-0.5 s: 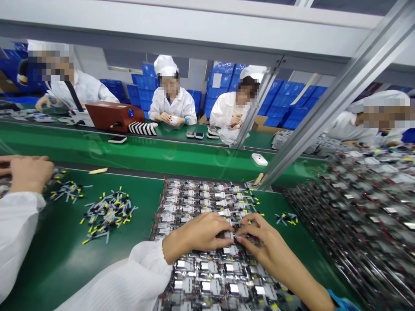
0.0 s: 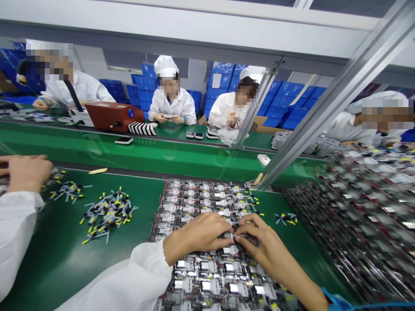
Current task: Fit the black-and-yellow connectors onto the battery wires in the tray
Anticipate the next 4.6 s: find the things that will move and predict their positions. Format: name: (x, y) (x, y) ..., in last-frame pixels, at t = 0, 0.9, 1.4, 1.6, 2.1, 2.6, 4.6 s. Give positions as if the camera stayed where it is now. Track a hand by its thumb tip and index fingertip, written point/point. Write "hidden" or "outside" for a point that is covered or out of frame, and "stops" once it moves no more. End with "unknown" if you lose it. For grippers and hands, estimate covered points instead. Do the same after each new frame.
black-and-yellow connector: (235, 233) (236, 234) (234, 233) (234, 232) (281, 219) (283, 219) hidden
left hand: (232, 243)/(230, 237) (234, 243)/(233, 236) (234, 242)/(229, 238) (234, 242)/(231, 237) (222, 226)/(221, 218) (117, 226)/(124, 221) (230, 281)/(234, 264)
right hand: (238, 234)/(235, 240) (237, 235)/(234, 238) (235, 234)/(235, 241) (236, 234)/(234, 240) (290, 219)/(285, 219) (289, 222)/(286, 220) unknown

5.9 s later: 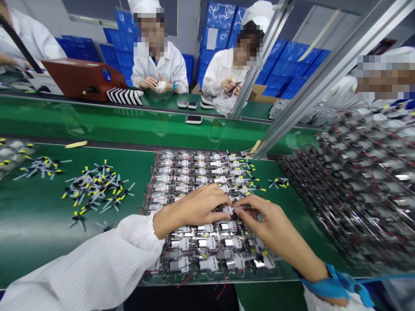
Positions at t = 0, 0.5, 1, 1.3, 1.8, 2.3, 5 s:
left hand: (230, 219)/(230, 209) (231, 221)/(229, 209) (231, 220)/(229, 210) (231, 220)/(229, 210) (232, 220)/(228, 212) (232, 220)/(228, 212) (239, 225)/(247, 227)

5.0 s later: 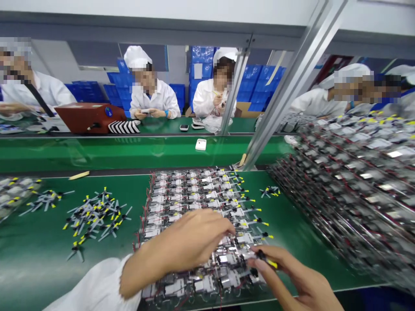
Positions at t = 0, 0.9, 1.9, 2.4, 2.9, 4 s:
left hand: (226, 238)/(235, 240) (228, 248)/(227, 241) (229, 254)/(229, 245) (230, 252)/(229, 243) (230, 252)/(229, 240) (228, 247)/(228, 236)

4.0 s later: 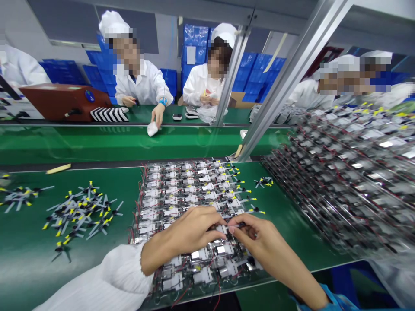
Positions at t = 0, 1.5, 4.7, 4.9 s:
left hand: (225, 238)/(224, 228) (226, 233)/(228, 224) (214, 271)/(225, 264) (197, 254)/(219, 258)
right hand: (231, 225)/(228, 230) (238, 235)/(226, 236) unknown

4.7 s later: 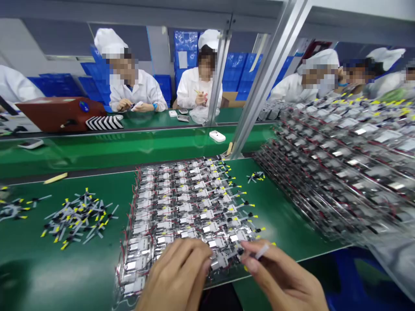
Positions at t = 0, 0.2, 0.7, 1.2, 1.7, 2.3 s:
black-and-yellow connector: hidden (264, 250) (247, 236) (234, 237) (232, 235) (230, 235)
left hand: (201, 263)/(212, 256) (189, 250)/(209, 253) (206, 244)/(216, 246) (220, 245)/(221, 242) (221, 246)/(222, 233) (220, 246)/(220, 237)

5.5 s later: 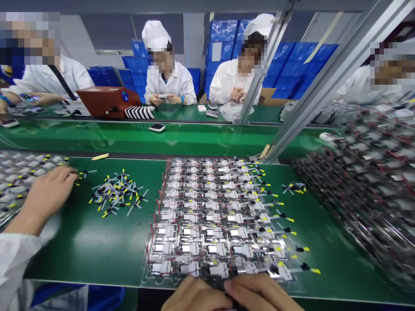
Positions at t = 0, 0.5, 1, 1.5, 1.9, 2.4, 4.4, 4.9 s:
black-and-yellow connector: hidden hidden (257, 275) (237, 268) (234, 268) (232, 266) hidden hidden
left hand: (83, 176)/(99, 187) (201, 272)/(226, 273) (216, 278)/(225, 278) (221, 279)/(228, 266) (220, 279)/(225, 269) (221, 278)/(226, 268) unknown

